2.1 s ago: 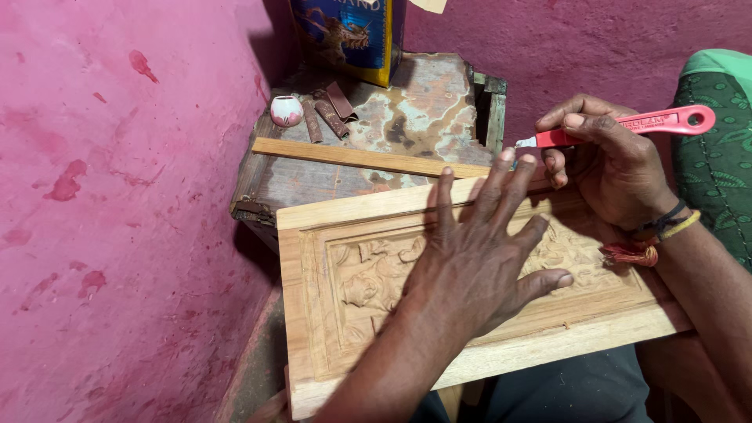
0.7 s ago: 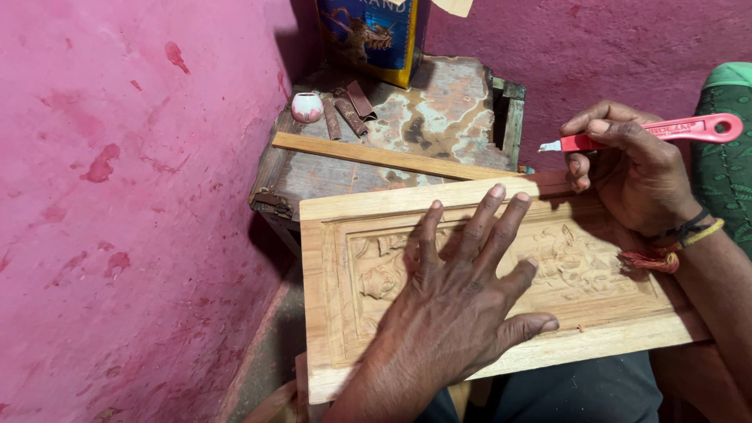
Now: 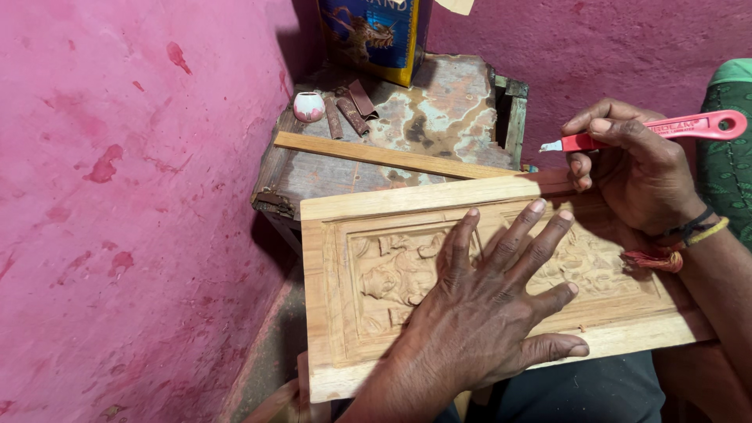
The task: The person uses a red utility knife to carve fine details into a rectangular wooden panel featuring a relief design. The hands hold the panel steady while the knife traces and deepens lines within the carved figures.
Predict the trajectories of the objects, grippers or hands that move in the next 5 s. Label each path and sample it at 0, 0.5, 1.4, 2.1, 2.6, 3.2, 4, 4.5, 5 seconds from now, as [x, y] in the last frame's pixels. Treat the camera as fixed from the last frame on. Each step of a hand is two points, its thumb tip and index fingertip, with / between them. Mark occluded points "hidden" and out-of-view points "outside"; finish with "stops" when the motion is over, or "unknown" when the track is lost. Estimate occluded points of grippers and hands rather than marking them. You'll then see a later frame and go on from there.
red utility knife: [645, 133] [648, 131] [629, 132] [630, 137] [627, 140] [577, 200] [571, 232] [574, 239] [575, 239]
left hand: [584, 358]/[562, 293] [485, 279]/[468, 245] [386, 233]/[375, 216] [378, 233]/[375, 219] [384, 230]/[381, 215] [400, 226]/[363, 183] [389, 215]/[347, 175] [389, 216]/[349, 180] [392, 218]/[353, 181]
right hand: [603, 121]/[577, 134] [608, 120]/[578, 135] [607, 120]/[584, 140] [601, 125]/[572, 140] [593, 128]/[567, 142] [512, 212]/[500, 211] [520, 249]/[513, 244] [513, 254]/[515, 253] [516, 253]/[513, 251]

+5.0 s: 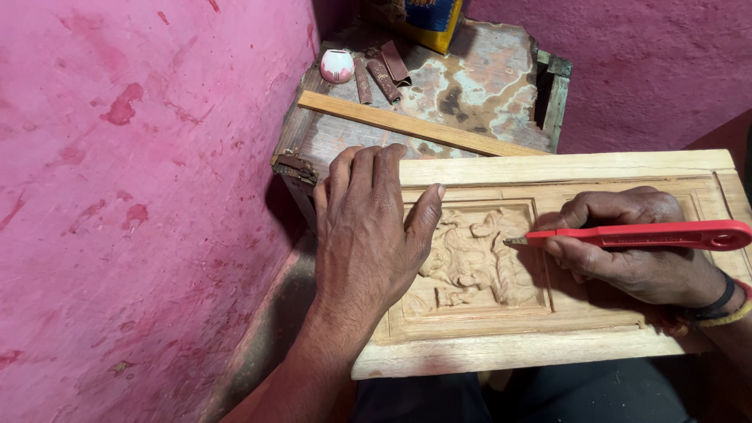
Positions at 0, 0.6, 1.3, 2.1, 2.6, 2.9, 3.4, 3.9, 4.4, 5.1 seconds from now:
right hand: [561, 246]/[557, 244] [559, 250]/[550, 244] [563, 243]/[554, 240] [561, 244]/[557, 244] [559, 247]/[556, 246] [558, 248]/[555, 243] [560, 265]/[564, 259] stops

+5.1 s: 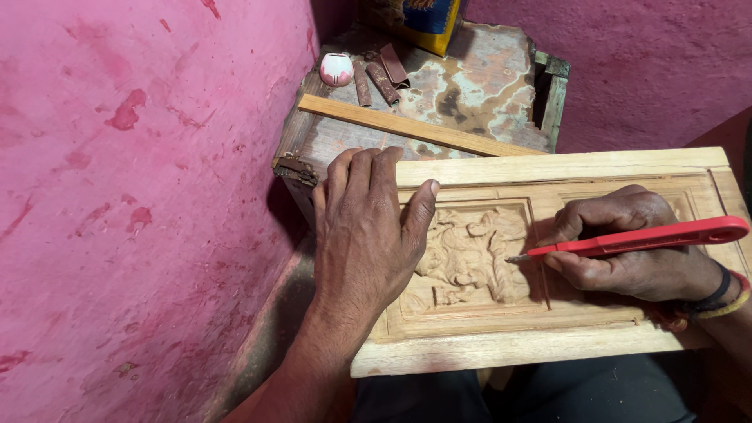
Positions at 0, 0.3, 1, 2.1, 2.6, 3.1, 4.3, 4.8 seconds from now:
red utility knife: [630, 241] [629, 240] [627, 239] [628, 241] [624, 241] [626, 247] [626, 255] [650, 224]
right hand: [558, 260]/[565, 259] [555, 260]/[563, 258] [554, 263]/[565, 260] [554, 263]/[565, 258] [554, 263]/[560, 263] [555, 271]/[566, 268] [552, 276]/[562, 273] [598, 234]/[579, 227]

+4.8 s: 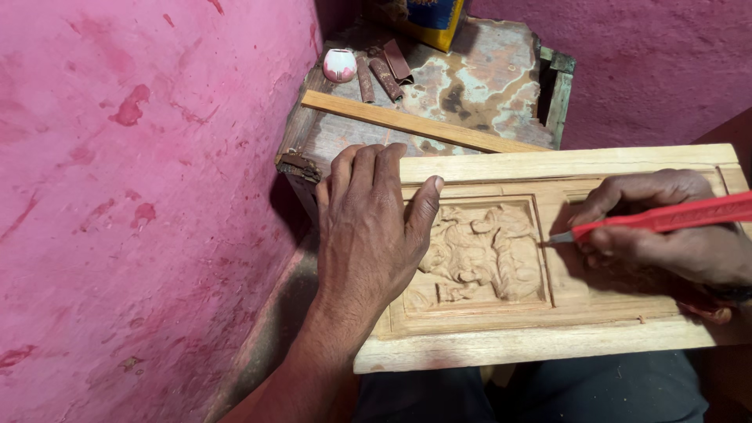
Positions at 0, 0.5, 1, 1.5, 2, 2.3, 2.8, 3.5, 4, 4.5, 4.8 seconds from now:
red utility knife: [658, 220] [652, 229] [652, 231] [650, 237] [652, 240] [650, 225] [655, 220] stops
right hand: [605, 229]/[585, 223] [593, 237]/[580, 233] [591, 242]/[581, 227] [632, 222]/[574, 252] [565, 245]/[568, 240] [577, 247]/[567, 242] [572, 245]/[570, 238] [576, 244]/[574, 236] [580, 245]/[577, 237] [578, 244]/[574, 234] [563, 239]/[570, 238]

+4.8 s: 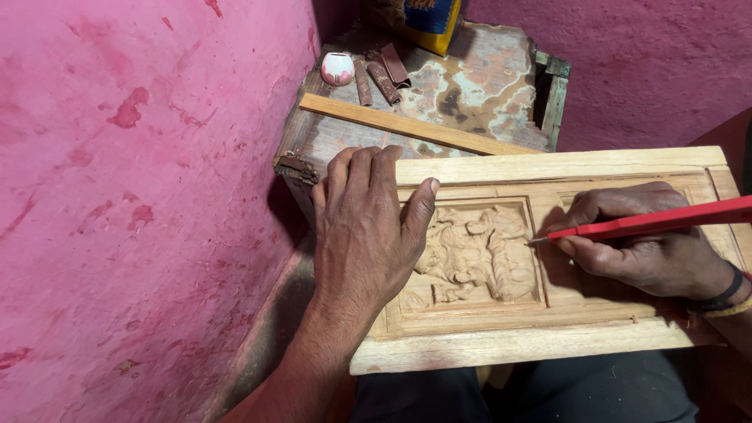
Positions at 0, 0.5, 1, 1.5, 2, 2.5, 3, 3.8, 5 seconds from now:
red utility knife: [649, 222] [644, 222] [644, 221] [643, 223] [644, 223] [645, 223] [644, 226] [645, 224] [638, 183]
right hand: [557, 241]/[563, 240] [566, 244]/[571, 241] [571, 244]/[567, 234] [570, 244]/[566, 236] [568, 245]/[568, 240] [571, 246]/[566, 237] [571, 246]/[569, 238] [565, 248]/[567, 239] [568, 199]/[553, 186]

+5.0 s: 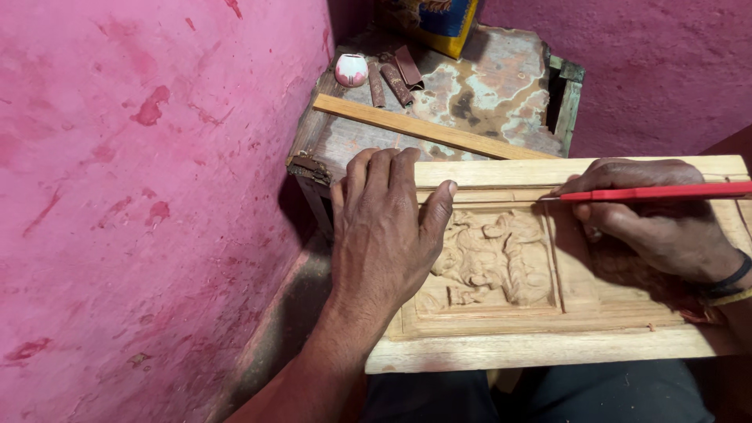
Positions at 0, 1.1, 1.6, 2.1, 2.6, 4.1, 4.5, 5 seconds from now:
red utility knife: [653, 193] [651, 151] [647, 156] [642, 154] [638, 162] [636, 136] [626, 147] [636, 130]
right hand: [581, 207]/[566, 194] [582, 175]/[567, 182] [578, 189]/[561, 189] [580, 197]/[566, 197] [579, 202]/[561, 197] [571, 180]/[550, 180] [563, 191]/[549, 189] [587, 165]/[560, 175]

